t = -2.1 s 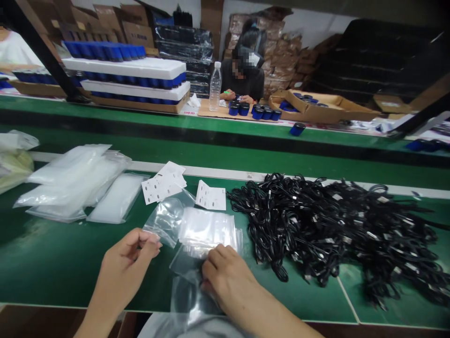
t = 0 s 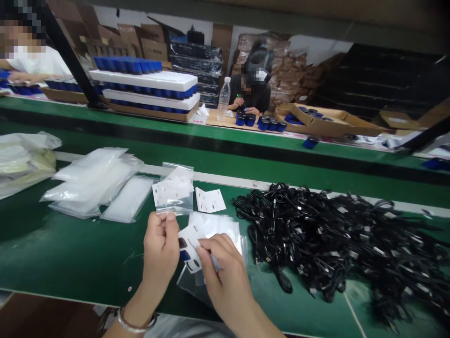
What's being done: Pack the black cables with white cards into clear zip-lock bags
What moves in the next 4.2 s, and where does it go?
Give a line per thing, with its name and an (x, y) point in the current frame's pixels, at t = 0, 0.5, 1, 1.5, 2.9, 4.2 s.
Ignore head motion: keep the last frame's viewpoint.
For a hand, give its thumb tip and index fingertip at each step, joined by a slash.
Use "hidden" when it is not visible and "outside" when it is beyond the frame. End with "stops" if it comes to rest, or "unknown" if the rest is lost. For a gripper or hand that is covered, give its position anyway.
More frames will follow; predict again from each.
clear zip-lock bag: (175, 191) (182, 189) (207, 213) (204, 219) (214, 231) (221, 228)
white printed card: (191, 248) (205, 239) (221, 248) (214, 251) (214, 233) (220, 224)
coiled black cable: hidden hidden hidden hidden (296, 251) (231, 249)
left hand: (173, 213)/(174, 223) (180, 214)/(182, 221) (199, 231)/(198, 239) (206, 237)/(205, 245) (224, 250)/(221, 260) (222, 257)/(225, 262)
right hand: (203, 251)/(196, 247) (195, 257)/(204, 239) (222, 245)/(213, 240) (224, 257)/(219, 263) (294, 241)/(300, 244) (239, 264)/(227, 236)

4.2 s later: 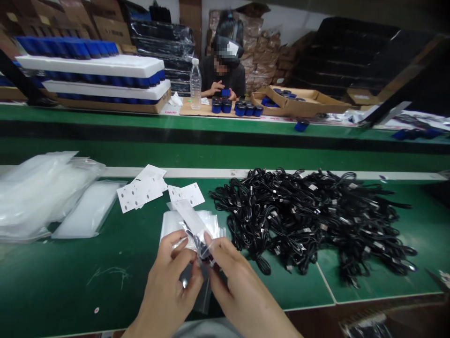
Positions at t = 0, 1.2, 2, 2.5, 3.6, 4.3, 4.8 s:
clear zip-lock bag: (191, 228) (191, 261) (193, 255) (194, 258) (197, 257) (183, 282) (186, 271)
white printed card: (190, 223) (183, 261) (186, 258) (184, 260) (186, 259) (174, 282) (184, 278)
coiled black cable: (202, 249) (194, 249) (195, 245) (192, 254) (194, 254) (176, 285) (182, 271)
left hand: (192, 259)/(197, 263) (174, 240)/(184, 243) (176, 239)/(184, 242) (173, 237)/(186, 238) (195, 257)/(191, 237) (186, 287)/(177, 252) (172, 259)/(172, 246)
right hand: (211, 263)/(197, 236) (216, 259)/(220, 261) (212, 252)/(215, 243) (210, 256)/(213, 253) (211, 246)/(224, 259) (195, 285)/(194, 289) (206, 260)/(198, 269)

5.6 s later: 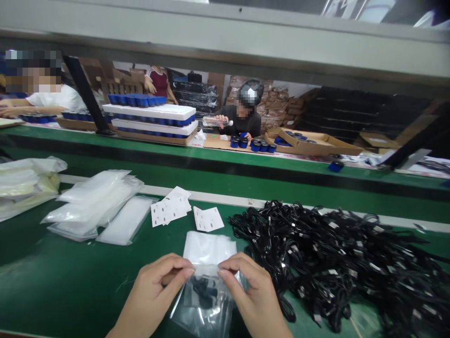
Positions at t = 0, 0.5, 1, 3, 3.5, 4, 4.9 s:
clear zip-lock bag: (205, 286) (206, 274) (210, 279) hidden hidden hidden hidden
coiled black cable: (205, 289) (205, 274) (209, 282) hidden hidden hidden hidden
clear zip-lock bag: (202, 315) (202, 315) (202, 315) (202, 315) (202, 315) (202, 315) (213, 287)
left hand: (193, 265)/(194, 275) (188, 263)/(195, 266) (201, 266)/(205, 274) unknown

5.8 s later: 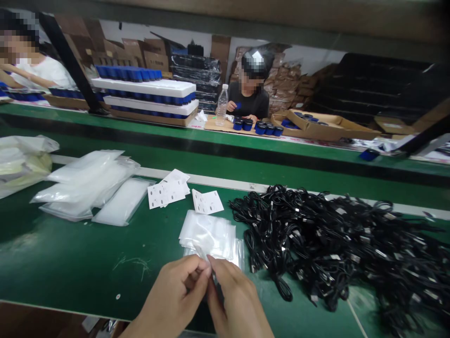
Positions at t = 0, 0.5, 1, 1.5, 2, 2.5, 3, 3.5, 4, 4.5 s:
clear zip-lock bag: (202, 255) (204, 254) (203, 260) (202, 260) (172, 215) (159, 204) (156, 203) (168, 210) (187, 220) (191, 226)
white printed card: (209, 201) (209, 201) (204, 205) (206, 201) (186, 249) (185, 267) (187, 260) (194, 262) (205, 268) (206, 268)
left hand: (209, 266)/(206, 285) (194, 266)/(186, 284) (193, 263)/(189, 277) (192, 261)/(189, 274) (168, 228)/(172, 240) (156, 223)/(158, 239) (156, 227)/(159, 229) (167, 231)/(171, 237) (186, 245)/(186, 256) (194, 254)/(196, 265)
right hand: (213, 283)/(201, 259) (215, 256)/(213, 272) (183, 194)/(199, 185) (199, 191)/(200, 191) (190, 262)/(197, 285) (173, 295)/(182, 257) (173, 286)/(176, 269) (173, 282)/(178, 270) (206, 270)/(195, 254) (213, 265)/(206, 278)

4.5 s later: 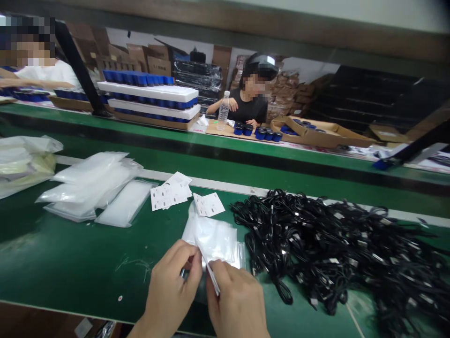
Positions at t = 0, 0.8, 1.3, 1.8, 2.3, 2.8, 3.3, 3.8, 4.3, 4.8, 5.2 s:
clear zip-lock bag: (194, 228) (196, 249) (201, 259) (197, 255) (198, 259) (198, 256) (207, 252) (211, 252) (213, 267) (212, 278) (218, 282)
white printed card: (209, 269) (200, 254) (201, 259) (196, 253) (195, 255) (194, 253) (202, 245) (208, 246) (207, 263) (207, 278) (218, 289)
coiled black cable: hidden hidden hidden (279, 249) (251, 243) (219, 268) (225, 271) (220, 263) (217, 268) (212, 279) (220, 284)
left hand: (198, 255)/(201, 266) (213, 282)/(217, 286) unknown
right hand: (217, 265)/(210, 279) (220, 278)/(203, 273) (216, 275)/(212, 268) (276, 239)/(271, 243) (246, 247)/(245, 248) (228, 277)/(213, 268) (230, 294)/(216, 275) (233, 287)/(213, 263) (235, 265)/(237, 261) (229, 278)/(228, 253) (235, 267)/(236, 275)

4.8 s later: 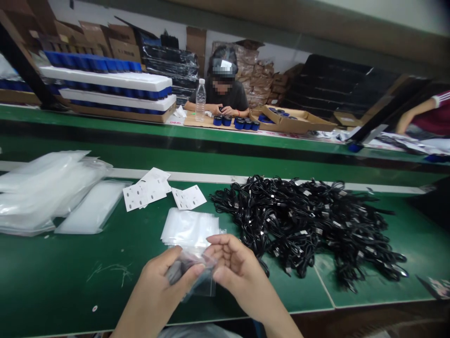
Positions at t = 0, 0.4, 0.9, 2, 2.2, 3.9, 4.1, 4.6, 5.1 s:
clear zip-lock bag: (190, 269) (197, 273) (203, 274) (195, 274) (198, 273) hidden hidden hidden hidden
white printed card: (184, 270) (196, 279) (203, 281) (195, 281) (198, 281) hidden hidden hidden hidden
coiled black cable: (190, 270) (199, 274) (202, 276) (194, 276) (197, 278) hidden hidden hidden hidden
clear zip-lock bag: hidden hidden hidden hidden hidden (172, 297) (186, 285) (167, 270) (176, 265)
left hand: (202, 260)/(197, 267) (185, 250)/(188, 254) (186, 253)/(186, 265) (186, 255)/(190, 260) (188, 257)/(192, 266) unknown
right hand: (207, 266)/(206, 243) (213, 255)/(215, 262) (218, 252)/(217, 264) (209, 257)/(207, 268) (209, 261)/(208, 274) (188, 299)/(176, 298) (199, 291)/(196, 274) (191, 273)/(195, 253) (178, 279)/(178, 261)

